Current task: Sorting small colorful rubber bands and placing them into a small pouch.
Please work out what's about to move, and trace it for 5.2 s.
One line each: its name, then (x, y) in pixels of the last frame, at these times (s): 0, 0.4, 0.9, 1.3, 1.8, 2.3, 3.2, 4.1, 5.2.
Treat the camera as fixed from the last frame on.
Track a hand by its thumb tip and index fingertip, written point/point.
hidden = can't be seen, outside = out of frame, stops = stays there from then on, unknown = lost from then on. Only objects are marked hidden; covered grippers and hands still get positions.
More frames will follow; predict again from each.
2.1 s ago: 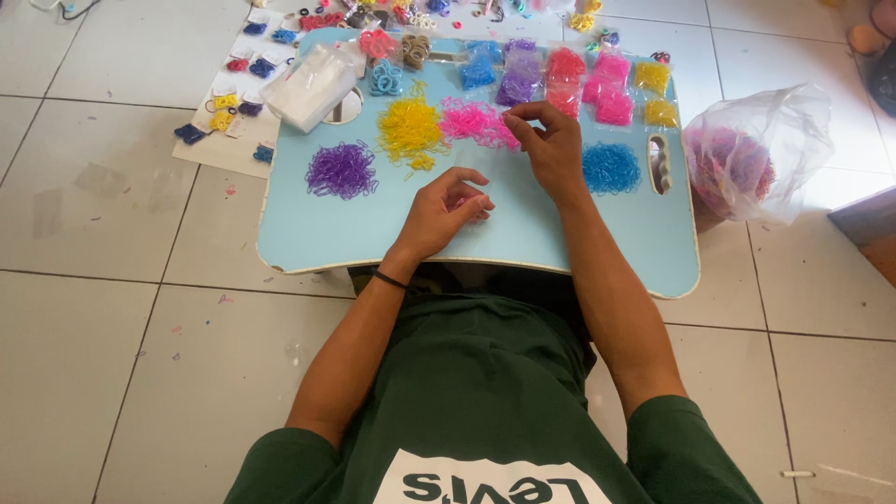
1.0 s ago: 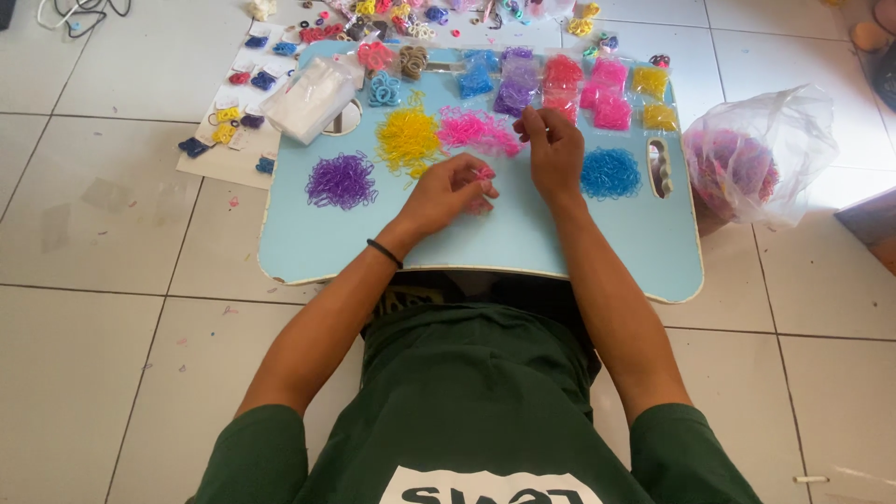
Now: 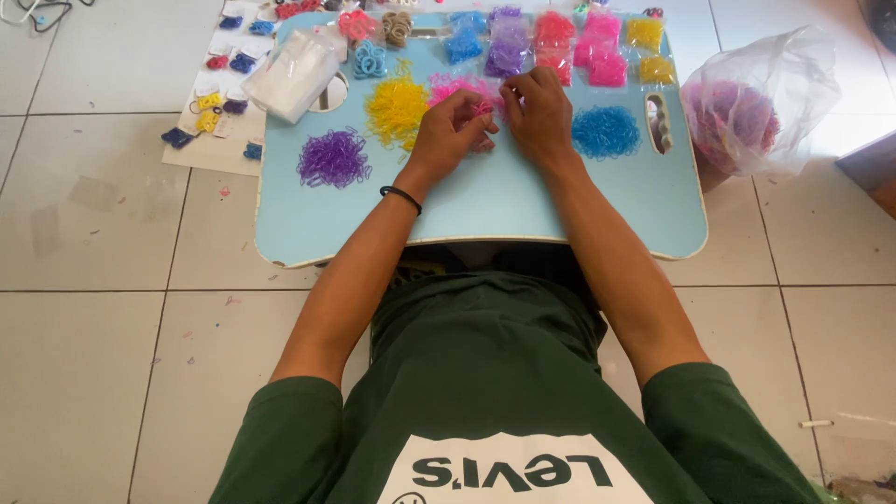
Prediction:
bunch of pink rubber bands: (480, 109) (481, 109) (481, 116) (488, 127) (486, 125) (483, 125) (483, 121) (482, 118) (481, 136)
left hand: (492, 118)/(488, 112) (491, 117)/(487, 111) (494, 130)/(489, 117) (501, 140)/(496, 130) (498, 137)/(497, 120) (497, 135)/(495, 118) (499, 133)/(497, 116) (501, 131)/(499, 114) (508, 131)/(502, 138)
right hand: (506, 88)/(509, 88) (506, 86)/(510, 88) (533, 71)/(535, 70) (509, 95)/(509, 92) (538, 67)/(520, 76) (528, 73)/(518, 79) (512, 87)/(510, 87) (506, 91)/(500, 90) (500, 112)/(474, 128)

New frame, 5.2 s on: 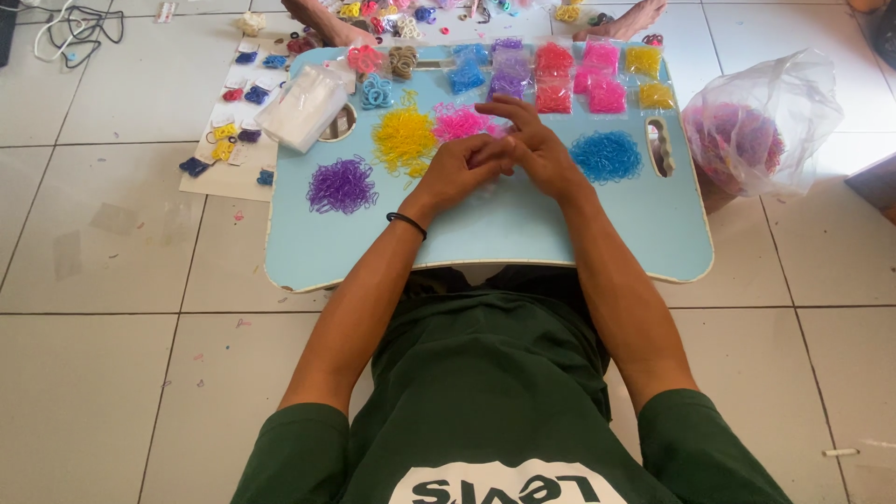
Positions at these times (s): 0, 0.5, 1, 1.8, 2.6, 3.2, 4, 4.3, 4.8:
bunch of pink rubber bands: (484, 162) (485, 176) (497, 163) (500, 162) (497, 141) (501, 138) (497, 132) (496, 146) (500, 149)
left hand: (510, 158)/(504, 164) (502, 152)/(505, 159) (504, 153)/(508, 153) (506, 161)/(510, 152) (488, 134)/(491, 134) (497, 143)/(493, 132) (490, 138)/(483, 126) (504, 157)/(495, 148) (505, 161)/(500, 154)
right hand: (501, 140)/(477, 156) (483, 156)/(471, 124) (514, 114)/(501, 140) (517, 114)/(500, 139) (503, 126)/(501, 120) (508, 118)/(505, 127) (522, 108)/(519, 109) (544, 91)/(544, 83) (537, 104)/(514, 120)

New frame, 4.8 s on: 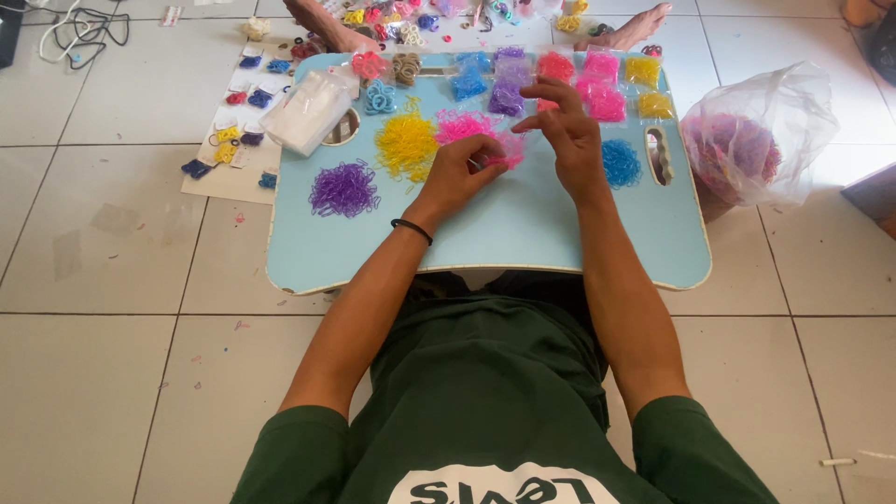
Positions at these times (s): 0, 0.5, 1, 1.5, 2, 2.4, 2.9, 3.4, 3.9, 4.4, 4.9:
bunch of pink rubber bands: (501, 154) (498, 142) (490, 132) (499, 153) (503, 159) (502, 160) (501, 156) (500, 154) (492, 142) stops
left hand: (506, 166)/(501, 159) (491, 147)/(484, 134) (486, 137)/(480, 125) (500, 161)/(495, 149) (504, 166)/(499, 156) (505, 166)/(499, 157) (503, 163)/(498, 151) (503, 164)/(497, 149) (496, 150)/(484, 133) (492, 139)/(489, 135) (487, 137)/(486, 137)
right hand: (538, 110)/(516, 126) (539, 106)/(540, 89) (525, 121)/(524, 121) (550, 99)/(561, 81) (540, 106)/(548, 99) (531, 114)/(528, 111) (526, 124)/(500, 139) (528, 124)/(505, 150) (549, 102)/(545, 93) (506, 134)/(505, 127) (503, 141)/(504, 135)

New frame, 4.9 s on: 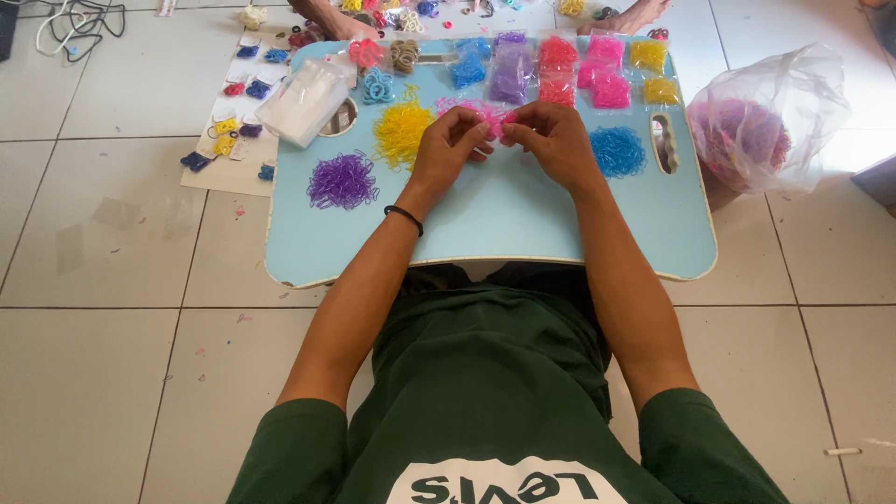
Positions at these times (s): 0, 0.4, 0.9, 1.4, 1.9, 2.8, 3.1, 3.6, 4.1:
bunch of pink rubber bands: (496, 126) (496, 124) (496, 123) (487, 123) (489, 124) (503, 143) stops
left hand: (487, 125)/(486, 124) (486, 126)/(486, 124) (490, 129)/(489, 122) (480, 122)/(480, 117) (481, 122)/(481, 118) (500, 142)/(499, 136) stops
right hand: (503, 129)/(504, 123) (504, 127)/(503, 121) (499, 132)/(498, 127) (518, 120)/(517, 120) (509, 129)/(509, 124) (555, 92)/(531, 110) (542, 99)/(515, 138) (541, 98)/(511, 123) (526, 105)/(509, 139)

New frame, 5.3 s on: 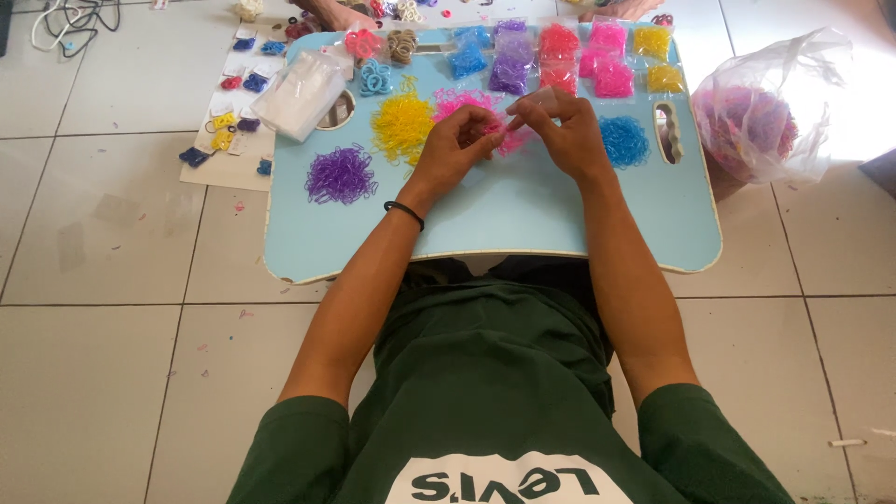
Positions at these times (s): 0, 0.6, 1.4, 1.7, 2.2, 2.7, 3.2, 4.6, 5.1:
right hand: (518, 104)/(508, 116) (514, 108)/(508, 116) (516, 106)/(511, 125) (522, 100)/(518, 119) (527, 95)/(523, 125) (522, 99)/(511, 126) (535, 92)/(522, 113) (517, 105)/(506, 129) (513, 112)/(497, 124)

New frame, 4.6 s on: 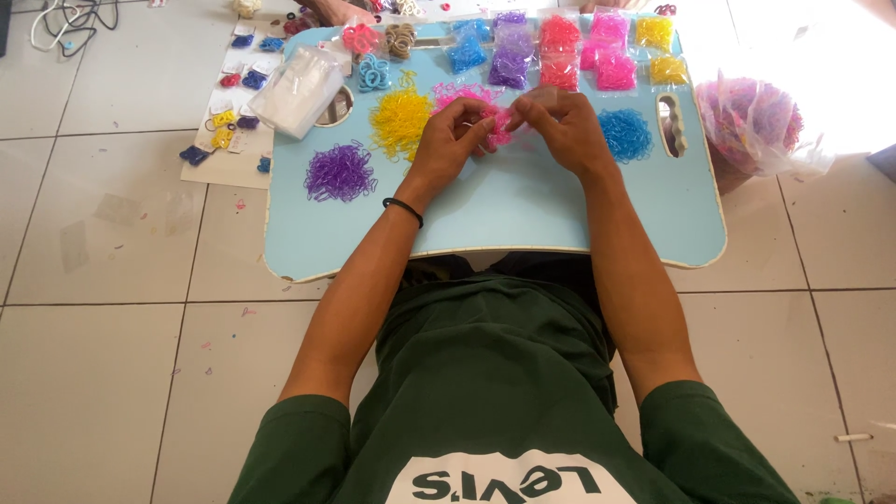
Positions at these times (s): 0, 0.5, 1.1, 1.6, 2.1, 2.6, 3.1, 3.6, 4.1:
bunch of pink rubber bands: (497, 126) (494, 123) (477, 103) (476, 102) (489, 119) (490, 121) (495, 129) (499, 115) (499, 115)
left hand: (495, 122)/(492, 116) (496, 124)/(494, 115) (467, 100)/(463, 94) (468, 100)/(462, 96) (485, 116)/(478, 109) (487, 117)/(480, 111) (491, 122)/(487, 116) (481, 111)/(477, 90) (515, 294)/(519, 284)
right hand: (517, 100)/(506, 124) (513, 107)/(496, 119) (512, 109)/(521, 94) (497, 121)/(501, 115) (561, 65)/(556, 61) (544, 84)/(539, 86) (524, 92)/(505, 104) (522, 90)/(515, 98) (526, 86)/(522, 97)

